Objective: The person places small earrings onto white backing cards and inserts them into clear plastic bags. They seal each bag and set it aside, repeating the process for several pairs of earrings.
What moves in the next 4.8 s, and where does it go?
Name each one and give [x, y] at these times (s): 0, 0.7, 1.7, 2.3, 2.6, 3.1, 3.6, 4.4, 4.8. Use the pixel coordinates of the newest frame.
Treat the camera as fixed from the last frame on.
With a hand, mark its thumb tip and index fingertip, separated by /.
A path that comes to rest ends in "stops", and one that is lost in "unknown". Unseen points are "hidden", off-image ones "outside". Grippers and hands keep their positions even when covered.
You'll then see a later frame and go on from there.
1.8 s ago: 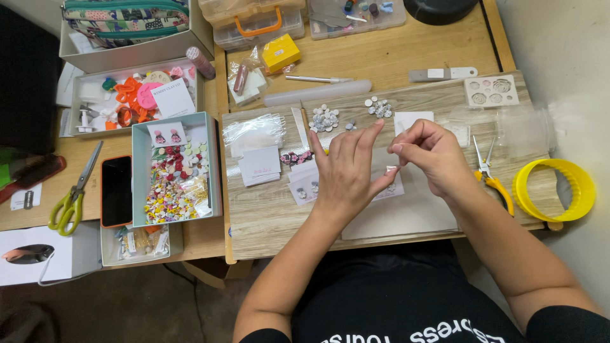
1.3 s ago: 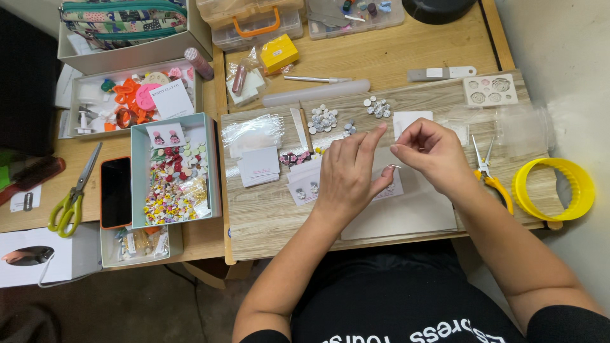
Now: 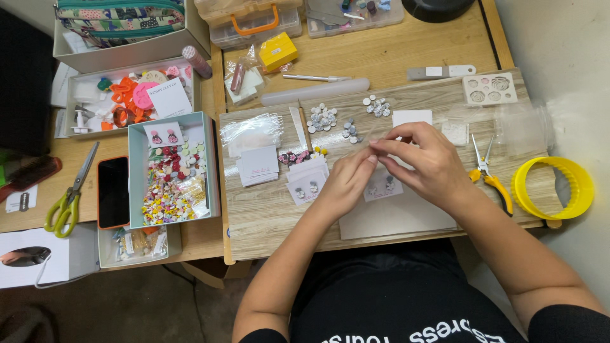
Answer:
white card with grey earrings: [382, 186] [382, 186] [382, 186] [383, 186] [400, 154] [406, 146] [389, 160] [375, 166] [370, 167]
small clear plastic bag: [374, 152] [378, 152] [362, 161] [356, 158] [360, 157] [362, 156] [373, 161] stops
left hand: [372, 155]/[384, 163] [376, 160]/[387, 137] [384, 178]/[383, 141] [367, 173]/[363, 135] [359, 168]/[357, 133] [364, 168]/[361, 132] [371, 175]/[371, 135] [382, 179]/[380, 138] [382, 178]/[382, 138]
right hand: [379, 153]/[374, 142] [381, 158]/[377, 158] [389, 164]/[363, 164] [392, 190]/[395, 172] [412, 155]/[416, 150] [422, 137]/[420, 131] [399, 147]/[395, 143] [392, 161]/[390, 144] [396, 153]/[390, 135]

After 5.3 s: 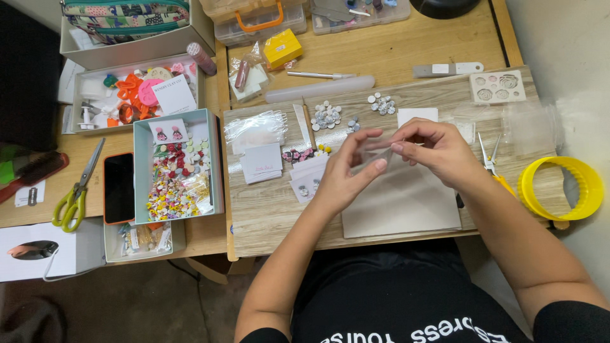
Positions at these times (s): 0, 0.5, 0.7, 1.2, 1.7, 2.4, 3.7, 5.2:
white card with grey earrings: [375, 156] [387, 164] [388, 167] [396, 176] [387, 177] [380, 171] [318, 174] [272, 199]
small clear plastic bag: [377, 156] [389, 165] [391, 168] [398, 176] [389, 178] [383, 171] [320, 173] [274, 201]
white card with grey earrings: [307, 188] [307, 188] [307, 188] [307, 188] [307, 188] [307, 188] [307, 188] [297, 212]
left hand: [387, 164]/[381, 129] [365, 144]/[372, 137] [368, 147]/[370, 137] [370, 157]/[376, 152] [377, 159]/[370, 156] [367, 150]/[365, 142] [318, 184]/[315, 164] [268, 175]/[257, 164]
right hand: [394, 149]/[392, 142] [399, 137]/[397, 129] [404, 139]/[401, 130] [412, 144]/[412, 146] [412, 156]/[403, 156] [403, 154]/[391, 154] [340, 167]/[336, 156] [323, 201]/[322, 185]

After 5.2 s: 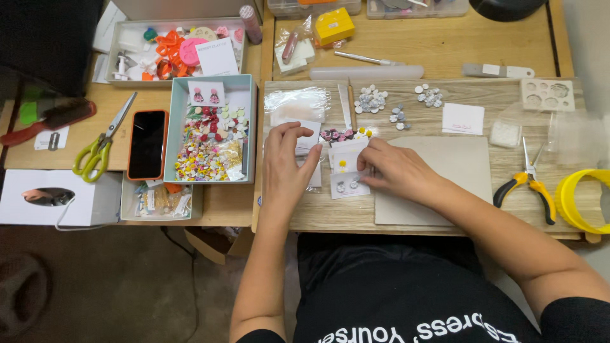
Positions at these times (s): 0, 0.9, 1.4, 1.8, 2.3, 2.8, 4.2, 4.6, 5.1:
white card with grey earrings: [350, 185] [439, 167] [497, 141] [548, 147] [572, 151] [530, 158] [426, 171] stops
small clear plastic bag: hidden hidden hidden hidden [586, 126] outside [441, 140] [445, 135] [439, 139]
left hand: [319, 146]/[309, 134] [428, 153]/[432, 147] [476, 129]/[483, 125] [522, 137]/[530, 134] [538, 138]/[548, 138] [504, 151]/[508, 148] [438, 134]/[441, 129] [439, 130]/[437, 127] [431, 128]/[430, 128]
right hand: [362, 183]/[363, 167] [442, 168]/[440, 156] [526, 126]/[526, 119] [577, 136]/[588, 128] [574, 145]/[584, 133] outside [458, 130]/[455, 126] [460, 124]/[459, 121] [453, 129]/[454, 124]

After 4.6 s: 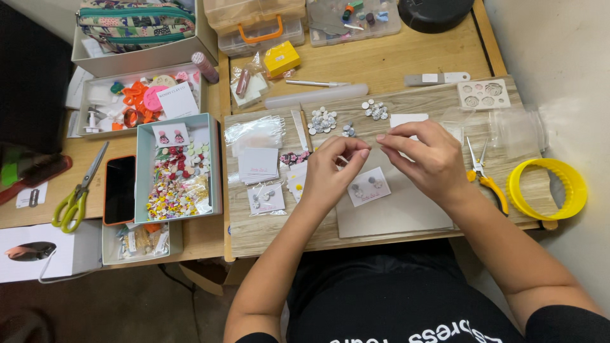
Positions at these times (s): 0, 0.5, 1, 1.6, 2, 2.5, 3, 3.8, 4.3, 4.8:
small clear plastic bag: [373, 154] [370, 157] [372, 167] [374, 177] [369, 158] [366, 154] [369, 160] [366, 159] [349, 134] [328, 125]
left hand: [367, 150]/[366, 147] [362, 148]/[363, 148] [363, 148]/[366, 151] [373, 152]/[377, 152] [376, 150]/[356, 137] [372, 147]/[350, 138] [361, 139]/[351, 140] [357, 146]/[373, 152] [364, 148]/[358, 128] [347, 135]/[335, 121]
right hand: [383, 143]/[379, 140] [379, 147]/[377, 143] [378, 155]/[383, 154] [398, 168]/[400, 170] [379, 168]/[394, 163] [375, 154]/[381, 154] [384, 158]/[386, 159] [377, 170]/[383, 173] [379, 167]/[390, 163] [371, 187]/[378, 161]

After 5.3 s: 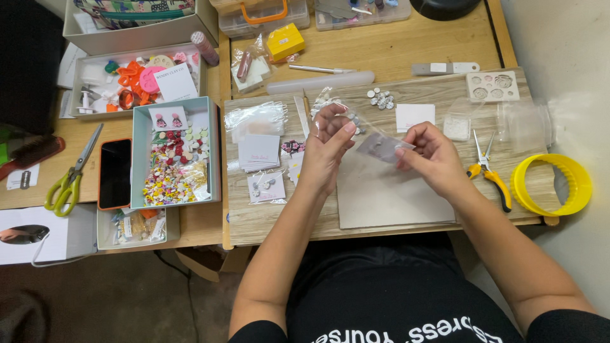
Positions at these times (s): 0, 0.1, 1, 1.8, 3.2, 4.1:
small clear plastic bag: [341, 116] [344, 118] [342, 119] [343, 122] [362, 133] [359, 126]
left hand: [352, 125]/[342, 109] [354, 124]/[343, 108] [356, 127]/[344, 114] [355, 128]/[343, 121] [365, 137]/[368, 128] [347, 123]/[359, 103]
right hand: [398, 152]/[404, 143] [399, 152]/[402, 142] [401, 145]/[401, 132] [399, 146]/[399, 133] [394, 140]/[391, 127] [392, 142]/[390, 127]

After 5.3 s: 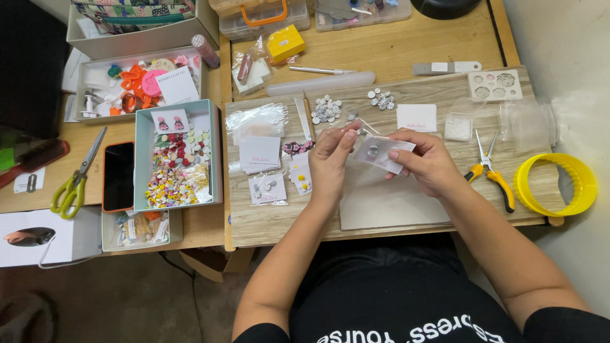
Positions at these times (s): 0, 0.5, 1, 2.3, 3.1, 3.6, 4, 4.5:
white card with grey earrings: [383, 153] [379, 162] [383, 154] [378, 152] [372, 144] [371, 148] [375, 158] [388, 167]
small clear plastic bag: [364, 140] [363, 151] [370, 141] [368, 145] [372, 145] [378, 148] [380, 159] [390, 169]
left hand: [355, 132]/[353, 120] [358, 136]/[356, 124] [359, 135]/[363, 123] [340, 134]/[361, 127] [337, 136]/[364, 140] [356, 136]/[373, 143] [363, 140]/[375, 140] [378, 147]/[380, 138]
right hand: [389, 154]/[386, 141] [387, 159]/[376, 142] [385, 159]/[378, 130] [403, 162]/[385, 148] [396, 148]/[394, 139] [397, 146]/[396, 144] [402, 154]/[396, 144] [401, 141]/[398, 136]

